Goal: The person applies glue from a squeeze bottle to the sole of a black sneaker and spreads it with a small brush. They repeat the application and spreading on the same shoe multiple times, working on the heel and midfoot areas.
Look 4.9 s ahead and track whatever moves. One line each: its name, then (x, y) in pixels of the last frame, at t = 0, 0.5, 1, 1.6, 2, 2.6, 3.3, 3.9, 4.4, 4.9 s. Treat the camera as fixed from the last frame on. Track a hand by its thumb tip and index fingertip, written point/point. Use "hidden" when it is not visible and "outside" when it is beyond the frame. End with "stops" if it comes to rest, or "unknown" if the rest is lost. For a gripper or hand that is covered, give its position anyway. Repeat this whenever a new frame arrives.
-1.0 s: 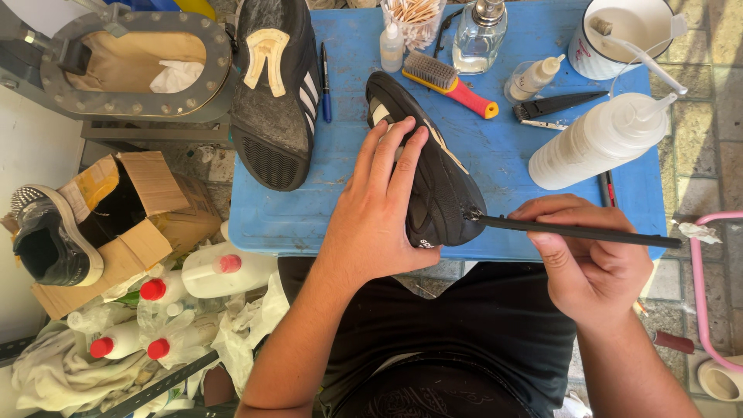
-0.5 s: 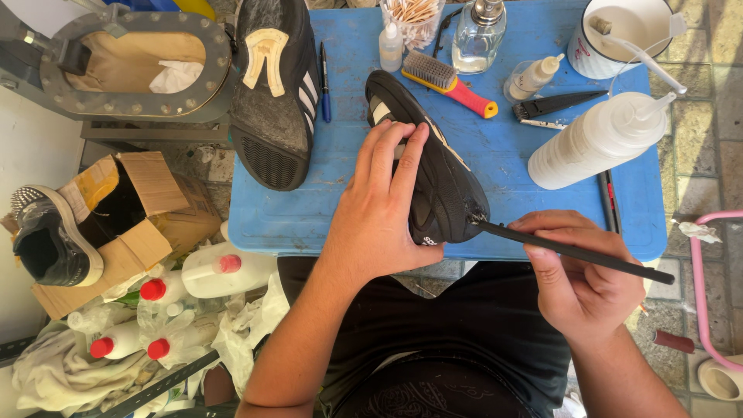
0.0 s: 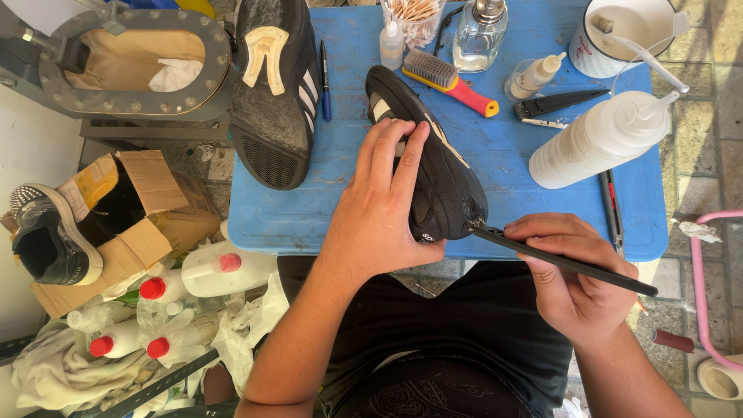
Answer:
black sneaker with white stripes: (431, 157) (428, 160) (426, 161) (423, 161) (414, 163) (408, 168) (407, 175) (399, 181) (392, 178) (362, 194)
small black glue brush: (563, 260) (583, 264) (581, 250) (568, 269) (557, 237) (509, 205) (490, 217) (499, 241) (532, 218) (540, 218)
left hand: (441, 241)/(424, 125) (438, 244)/(418, 125) (433, 248)/(416, 129) (428, 248)/(409, 129) (417, 246)/(400, 127) (408, 256)/(390, 148) (416, 261)/(384, 167) (409, 264)/(373, 177) (407, 256)/(364, 182) (388, 257)/(315, 193)
right hand: (521, 249)/(540, 238) (540, 245)/(562, 236) (540, 240)/(556, 228) (527, 241)/(544, 245) (535, 232)/(540, 231) (490, 219)/(495, 204) (471, 219)/(469, 209) (477, 241)/(474, 230) (533, 226)/(528, 219) (553, 221)/(547, 200)

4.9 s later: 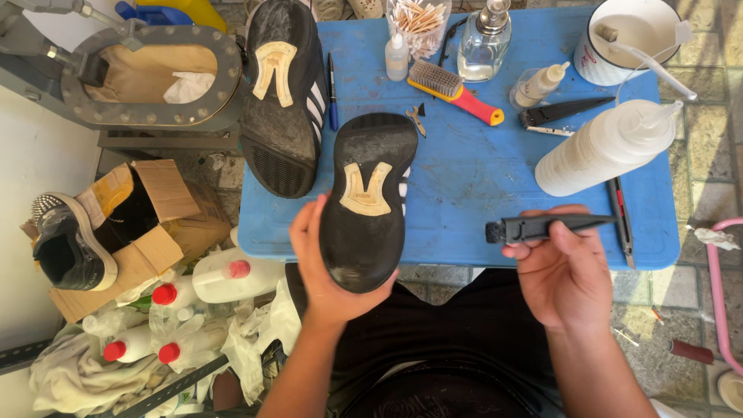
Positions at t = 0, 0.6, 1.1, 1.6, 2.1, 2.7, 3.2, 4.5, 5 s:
black sneaker with white stripes: (367, 200) (391, 344) (433, 320) (458, 320) (470, 314) stops
small black glue brush: (548, 226) (610, 295) (568, 235) (571, 275) (678, 332) (675, 332) (674, 331) (679, 351) (689, 359)
large white squeeze bottle: (604, 147) (604, 147) (604, 147) (613, 219) (634, 293) (633, 290) (630, 288) (631, 312) (642, 320)
left hand: (393, 264)/(319, 199) outside/(387, 278) (426, 368)/(433, 272) (450, 365)/(452, 272) (465, 357)/(461, 267) (465, 356)/(458, 269) stops
right hand: (562, 230)/(556, 208) (614, 295)/(607, 286) (655, 193)/(539, 176) (670, 214)/(606, 185) (660, 319)/(661, 278) (646, 317)/(654, 284) (641, 313)/(650, 283) (646, 336)/(657, 297) (653, 341)/(665, 303)

